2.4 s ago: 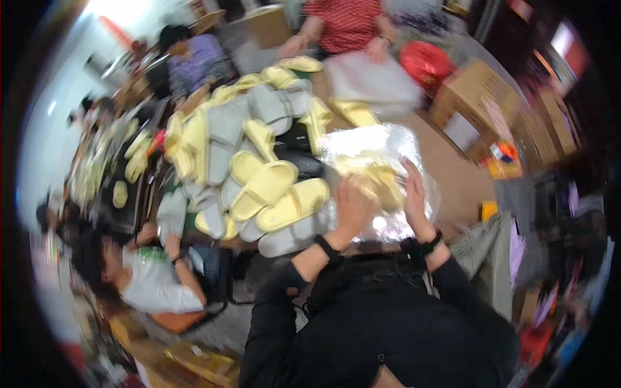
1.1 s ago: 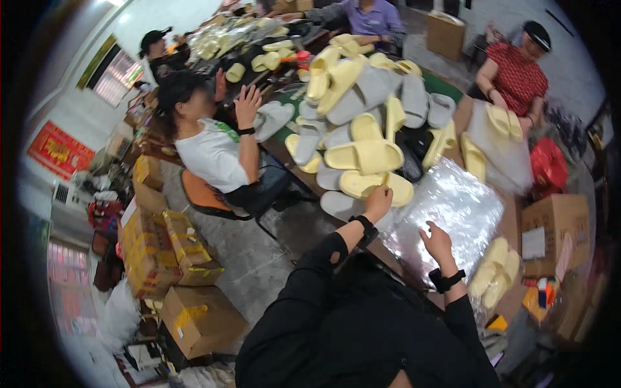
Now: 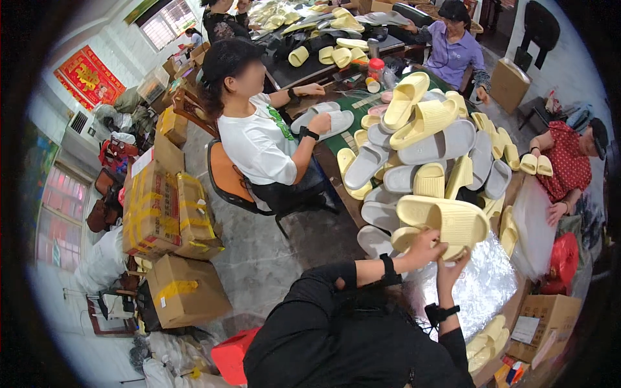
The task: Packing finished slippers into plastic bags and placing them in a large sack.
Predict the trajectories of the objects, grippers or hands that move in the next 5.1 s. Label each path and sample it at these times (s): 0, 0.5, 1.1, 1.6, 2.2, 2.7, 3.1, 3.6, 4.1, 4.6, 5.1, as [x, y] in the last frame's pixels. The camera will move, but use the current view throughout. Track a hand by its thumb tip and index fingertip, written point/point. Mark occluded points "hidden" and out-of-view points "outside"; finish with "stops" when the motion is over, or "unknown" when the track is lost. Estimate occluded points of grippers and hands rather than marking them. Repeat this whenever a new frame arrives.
pair of yellow slippers: [441, 225] [477, 310] [479, 315] [477, 310] [474, 324] [453, 342] [448, 331] [459, 338] [491, 324] [476, 291] [474, 295]
clear plastic bag: [466, 286] [466, 286] [466, 286] [466, 286] [466, 286] [478, 286] [483, 286] [486, 289] [498, 318] [470, 289] [464, 296]
left hand: [446, 244]/[445, 236] [479, 293]/[476, 299] [423, 296]/[435, 290] [415, 300]/[431, 299] [417, 301]/[428, 300] [442, 292]/[451, 291] [455, 289]/[467, 291] [459, 306]/[467, 306] [445, 338]/[454, 342] [465, 314]/[471, 312] [455, 318]/[471, 311]
right hand: [441, 255]/[466, 246] [483, 316]/[497, 307] [455, 312]/[460, 307] [461, 299]/[467, 300] [460, 327]/[467, 318] [439, 347]/[445, 335] [437, 336]/[444, 330] [447, 334]/[454, 330] [458, 321]/[469, 322] [469, 297]/[479, 292] [465, 315]/[483, 308]

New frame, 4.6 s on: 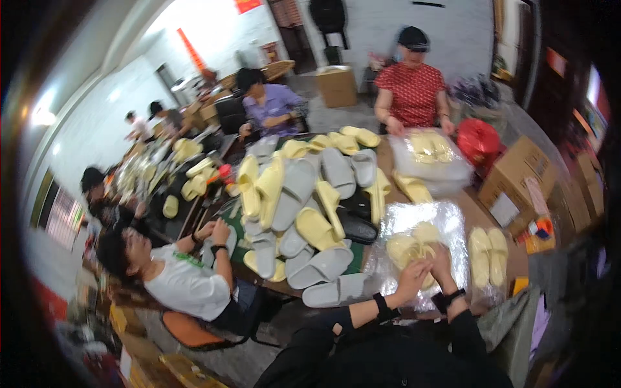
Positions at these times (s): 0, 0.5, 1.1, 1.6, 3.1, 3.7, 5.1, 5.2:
pair of yellow slippers: [412, 252] [412, 257] [411, 257] [432, 252] [506, 232] [491, 246] stops
clear plastic bag: [412, 254] [409, 264] [410, 261] [433, 254] [506, 235] [491, 249] stops
pair of grey slippers: [328, 278] [328, 278] [328, 278] [328, 278] [328, 278] [328, 278] [411, 244] [423, 241]
left hand: [430, 270]/[433, 263] [427, 280]/[431, 263] [412, 289]/[411, 265] [428, 273]/[435, 251] [421, 287]/[420, 271] [377, 282]/[373, 271] [360, 246]/[358, 237] [369, 245]/[362, 234]
right hand: [426, 255]/[431, 244] [434, 269]/[442, 250] [437, 266]/[436, 258] [458, 271]/[471, 263] [507, 255]/[505, 248] [421, 270]/[419, 265] [423, 279]/[429, 275] [430, 275]/[438, 271]

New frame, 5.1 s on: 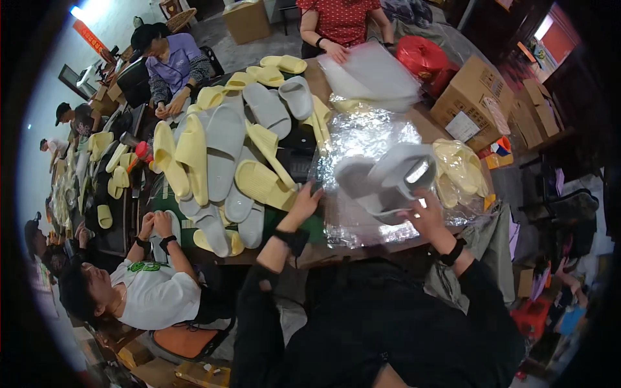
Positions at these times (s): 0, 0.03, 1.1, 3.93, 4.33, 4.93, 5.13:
pair of grey slippers: [386, 181] [400, 177] [385, 164] hidden hidden hidden hidden
left hand: [320, 189]/[314, 179] [329, 185]/[318, 173] [366, 214]/[363, 199] unknown
right hand: [404, 216]/[409, 210] [411, 211]/[418, 205] [395, 147]/[405, 158] [326, 110]/[329, 103] [389, 185]/[385, 168] [372, 196]/[374, 179] [369, 202]/[371, 185]

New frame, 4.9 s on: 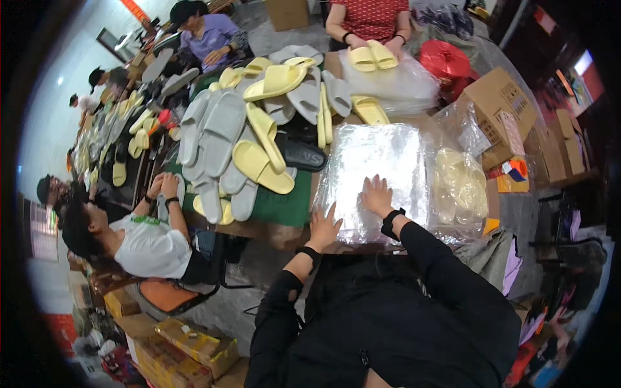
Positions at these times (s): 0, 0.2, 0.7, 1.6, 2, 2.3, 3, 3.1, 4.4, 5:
pair of grey slippers: [212, 131] [212, 131] [212, 131] [212, 131] [212, 131] [212, 131] [240, 57] [255, 51] hidden hidden
pair of yellow slippers: [264, 155] [264, 155] [264, 155] [264, 155] [264, 155] [264, 155] [264, 155] [264, 155] [279, 169] [386, 180]
left hand: [341, 222]/[335, 204] [343, 226]/[338, 208] [357, 231]/[359, 216] [361, 235]/[366, 226] [356, 234]/[361, 227] [365, 231]/[364, 225] [362, 236]/[368, 231] [361, 236]/[367, 232] [365, 234]/[362, 218] [365, 227]/[362, 221]
right hand: [363, 195]/[369, 179] [359, 201]/[366, 184] [376, 214]/[377, 205] [382, 212]/[384, 204] [355, 194]/[360, 183] [253, 153]/[256, 123] [241, 51]/[255, 26] [251, 50]/[268, 28] [301, 169]/[300, 163] [411, 196]/[413, 178]

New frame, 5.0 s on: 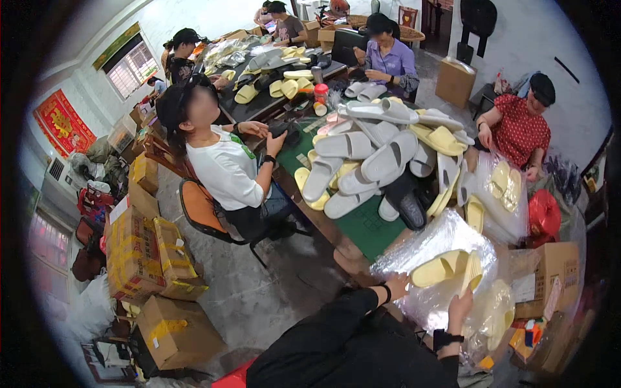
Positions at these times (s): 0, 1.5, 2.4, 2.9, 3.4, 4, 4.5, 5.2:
pair of yellow slippers: [453, 270] [448, 280] [439, 223] [441, 253] [480, 324] [438, 325] [427, 316] [441, 305]
clear plastic bag: [439, 257] [439, 257] [439, 257] [439, 257] [446, 273] [452, 270] [455, 268] [453, 259]
left hand: [405, 295]/[405, 289] [388, 296]/[397, 297] [381, 292]/[388, 290] [434, 261]/[437, 261] [412, 260]/[411, 259] [425, 254]/[418, 261] [430, 261]/[420, 271] [438, 279]/[441, 266]
right hand: [457, 295]/[468, 283] [449, 288]/[453, 288] [432, 242]/[439, 232] [432, 280]/[444, 260] [474, 336]/[481, 328] [441, 341]/[441, 331] [431, 324]/[432, 318] [435, 312]/[439, 312]

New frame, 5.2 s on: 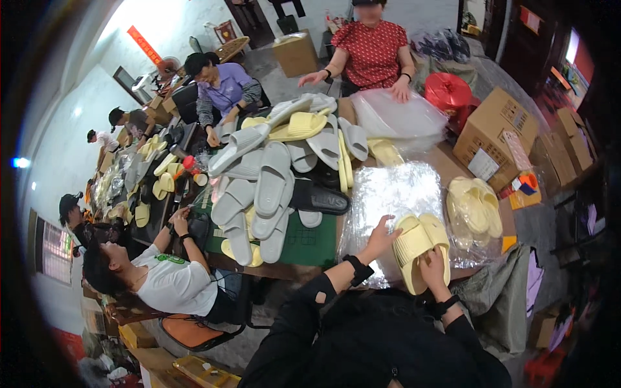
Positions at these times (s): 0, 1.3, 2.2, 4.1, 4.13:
pair of yellow slippers: [421, 248] [425, 223] [394, 240] [398, 237] [400, 236]
clear plastic bag: [392, 213] [423, 233] [414, 219] [408, 213] [410, 214]
left hand: [399, 231]/[393, 218] [398, 239]/[404, 217] [375, 221]/[377, 215] [363, 220]/[361, 210] [360, 219]/[359, 210]
right hand: [421, 257]/[426, 253] [428, 236]/[432, 225] [401, 250]/[402, 241] stops

